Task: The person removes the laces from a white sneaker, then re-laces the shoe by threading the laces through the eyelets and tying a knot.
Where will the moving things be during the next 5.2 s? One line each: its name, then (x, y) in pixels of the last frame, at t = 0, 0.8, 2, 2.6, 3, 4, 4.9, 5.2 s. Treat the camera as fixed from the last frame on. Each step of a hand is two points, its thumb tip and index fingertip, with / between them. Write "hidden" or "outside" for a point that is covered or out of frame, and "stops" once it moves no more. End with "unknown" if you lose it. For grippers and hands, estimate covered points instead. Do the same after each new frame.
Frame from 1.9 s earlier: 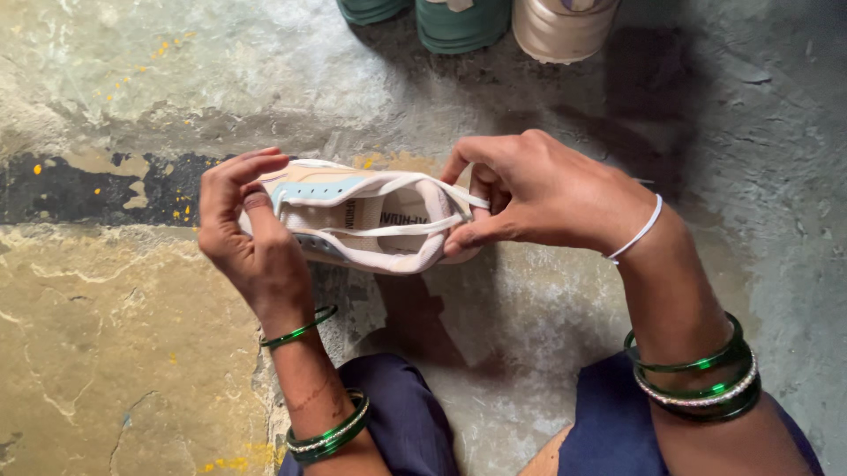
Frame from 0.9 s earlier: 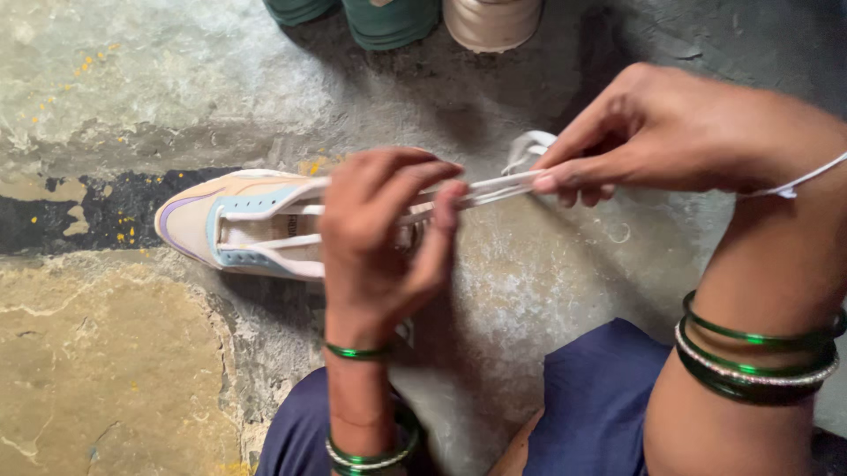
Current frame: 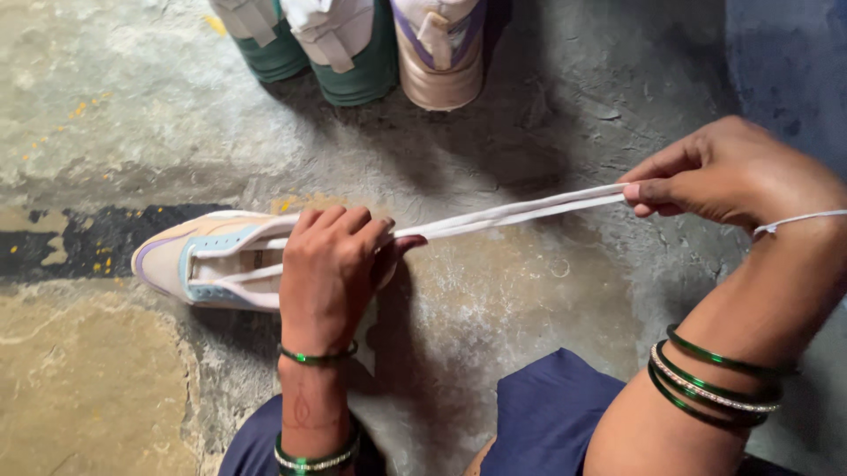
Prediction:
white pastel sneaker: (261, 260) (209, 275) (209, 275) (209, 275) (228, 276) (221, 274) stops
white shoelace: (430, 230) (362, 231) (376, 214) (332, 234) (295, 230) (346, 223) (316, 235) (316, 236)
left hand: (415, 244)/(383, 233) (498, 256)/(515, 222) (507, 152)/(532, 114) (268, 290)/(290, 288) (123, 308)/(112, 299) (135, 295)/(133, 297) (131, 287)/(128, 275) (119, 289)/(106, 270)
right hand: (620, 190)/(621, 195) (541, 206)/(535, 200) (612, 152)/(608, 130) (462, 165)/(449, 143) (227, 317)/(201, 190) (248, 310)/(223, 274) (234, 339)/(242, 279) (244, 306)/(227, 288)

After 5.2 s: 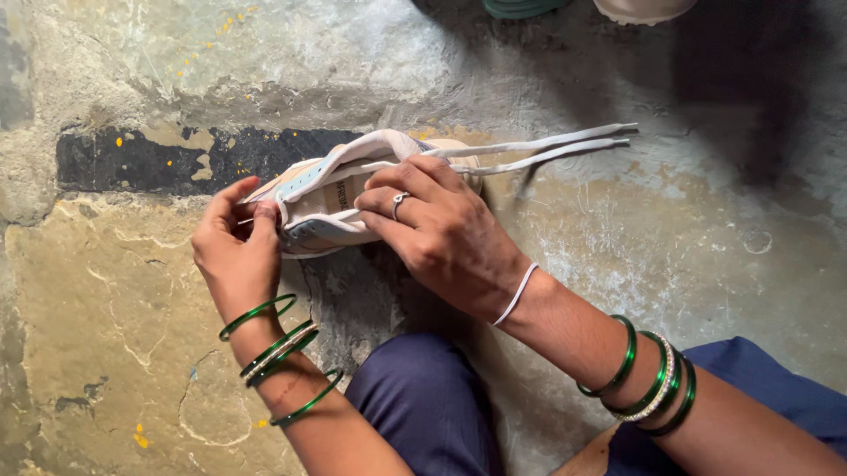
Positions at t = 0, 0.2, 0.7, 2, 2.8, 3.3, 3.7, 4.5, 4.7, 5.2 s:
white pastel sneaker: (351, 194) (351, 194) (364, 197) (333, 197) (336, 187) (373, 169) (373, 180) (375, 176) (364, 187) (358, 189)
white shoelace: (457, 160) (458, 161) (396, 175) (478, 132) (516, 113) (523, 106) (495, 125) (450, 121) (388, 125) (379, 142)
left hand: (266, 203)/(254, 183) (273, 209)/(265, 189) (289, 231)/(284, 197) (476, 143)/(470, 88) (449, 134)/(437, 61) (438, 110)/(416, 69) (233, 154)/(235, 143) (300, 209)/(287, 216) (294, 217)/(285, 227) (283, 207)/(271, 215)
right hand: (385, 232)/(368, 211) (381, 226)/(357, 203) (415, 174)/(403, 164) (673, 120)/(671, 112) (846, 53)/(842, 38) outside (843, 57)/outside (543, 76)/(536, 39) (413, 157)/(389, 129) (412, 170)/(375, 148)

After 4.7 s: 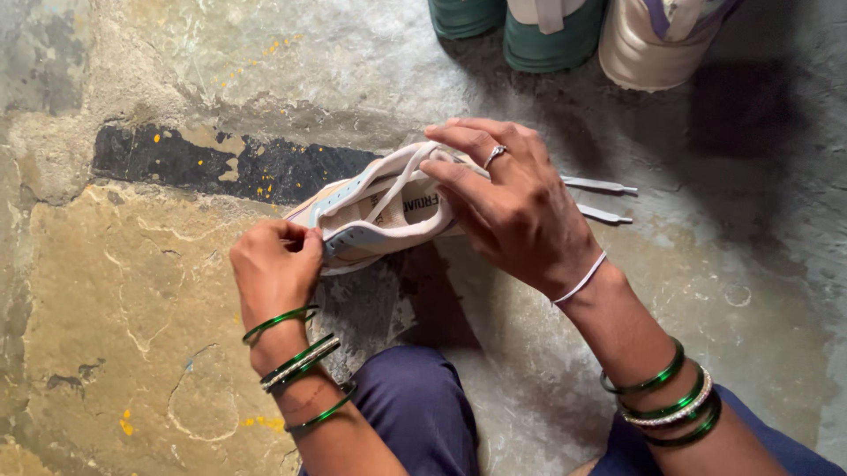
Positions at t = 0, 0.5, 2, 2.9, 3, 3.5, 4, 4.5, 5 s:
white pastel sneaker: (386, 209) (382, 210) (384, 214) (391, 210) (391, 211) (397, 219) (397, 219) (408, 216) (396, 217)
white shoelace: (421, 159) (411, 172) (436, 210) (424, 203) (428, 189) (438, 186) (474, 186) (493, 222) (520, 201)
left hand: (314, 227)/(304, 235) (307, 216)/(294, 222) (311, 213)/(303, 213) (307, 218)/(309, 209) (307, 219)/(308, 211) (322, 223)/(310, 219) (347, 199)/(359, 174) (424, 163)/(416, 160) (441, 161)/(437, 140)
right hand: (445, 189)/(431, 163) (442, 200)/(416, 177) (455, 219)/(462, 207) (460, 218)/(469, 208) (468, 205)/(473, 200) (565, 160)/(559, 166) (656, 205)/(655, 195) (566, 238)/(566, 220) (786, 207)/(780, 202)

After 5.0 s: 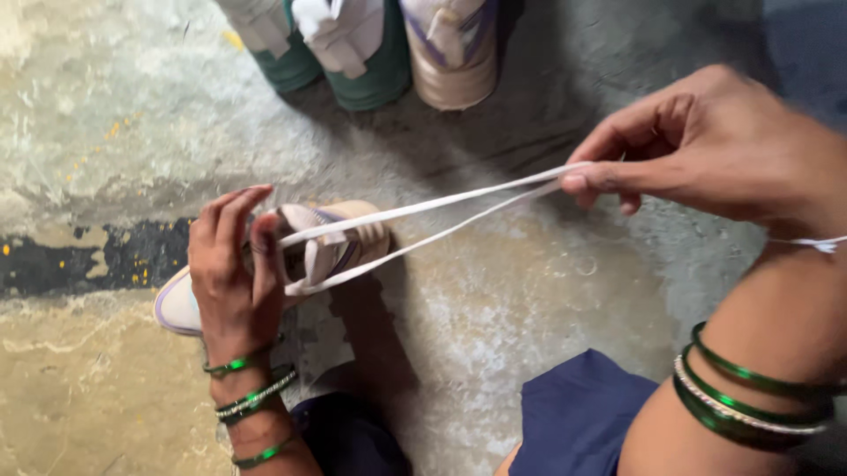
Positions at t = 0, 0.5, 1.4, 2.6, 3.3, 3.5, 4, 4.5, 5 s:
white pastel sneaker: (281, 262) (276, 239) (272, 274) stops
white shoelace: (417, 212) (419, 148) (398, 193) (347, 218) stops
left hand: (272, 209)/(271, 187) (346, 215)/(325, 204) (598, 95)/(586, 112) outside outside outside outside outside outside
right hand: (582, 181)/(583, 176) (604, 51)/(614, 72) (623, 106)/(646, 44) (401, 332)/(352, 304) (401, 356)/(339, 356) (405, 353)/(332, 361) (410, 347)/(340, 351) (402, 395)/(319, 391) (292, 331)/(223, 290)

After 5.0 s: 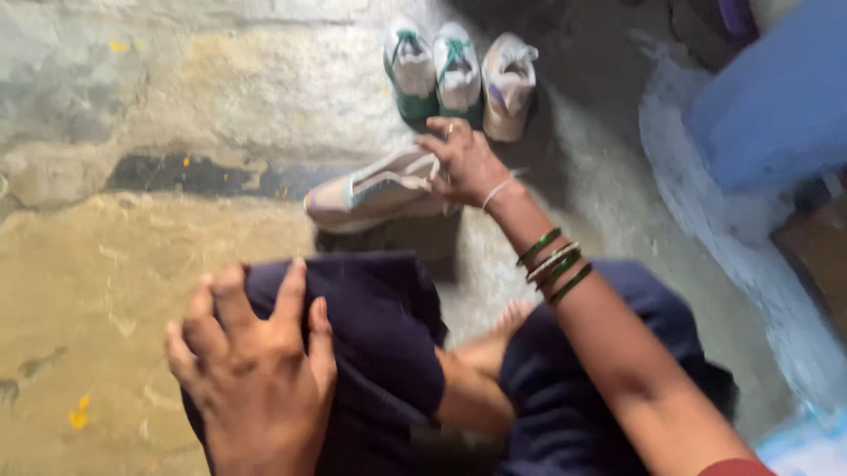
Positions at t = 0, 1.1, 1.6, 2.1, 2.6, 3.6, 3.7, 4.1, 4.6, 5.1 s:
white pastel sneaker: (381, 189) (382, 151) (371, 140) (370, 134) (365, 133) (364, 135) (369, 149) (348, 167) (337, 130) (349, 139)
white shoelace: (413, 165) (395, 196) (376, 181) (367, 172) (339, 185) (377, 194) (374, 196) (348, 152) (400, 140) (442, 150)
left hand: (324, 300)/(294, 256) (373, 171)/(370, 167) (343, 145)/(345, 121) (349, 145)/(351, 145) (346, 154)/(346, 150) (343, 157)/(321, 161) (349, 177)/(331, 181) (345, 196)/(306, 176) (367, 150)/(372, 144) (365, 157)/(363, 152)
right hand: (425, 189)/(415, 146) (378, 176)/(396, 196) (366, 172)/(377, 178) (359, 175)/(349, 175) (331, 184)/(323, 168) (367, 158)/(349, 142) (364, 158)/(346, 144) (365, 139)/(353, 123) (436, 94)/(422, 87) (530, 105)/(513, 112)

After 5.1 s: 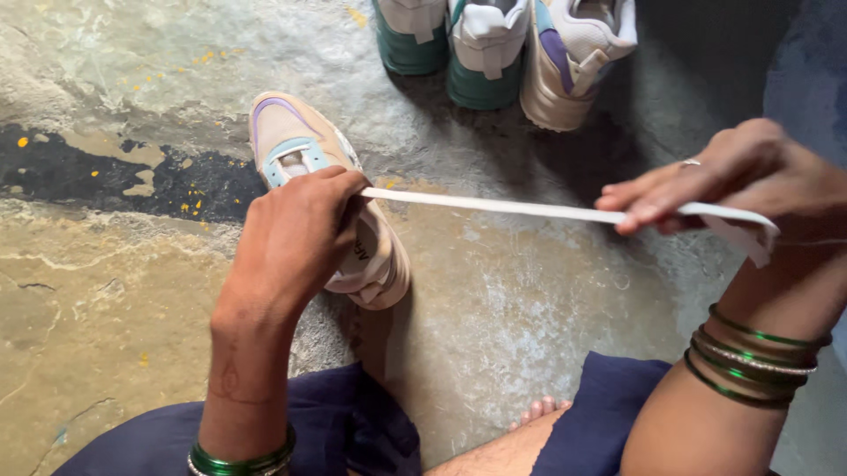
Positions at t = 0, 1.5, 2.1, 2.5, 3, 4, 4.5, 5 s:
white pastel sneaker: (331, 192) (320, 194) (321, 205) (308, 217) (330, 198) (266, 179) stops
white shoelace: (490, 205) (348, 201) (430, 228) (401, 280) (411, 266) (397, 163) (398, 156) (394, 165)
left hand: (359, 212)/(356, 199) (422, 229)/(420, 232) (432, 225)/(398, 169) (387, 266)/(369, 163) (398, 268)/(382, 166) (497, 259)/(488, 245) (512, 156)/(521, 142) (519, 158)/(540, 134)
right hand: (703, 233)/(654, 221) (434, 242)/(413, 226) (450, 242)/(430, 220) (421, 305)/(408, 283) (437, 301)/(429, 288) (528, 231)/(527, 198) (536, 219)/(537, 178) (608, 237)/(620, 180)

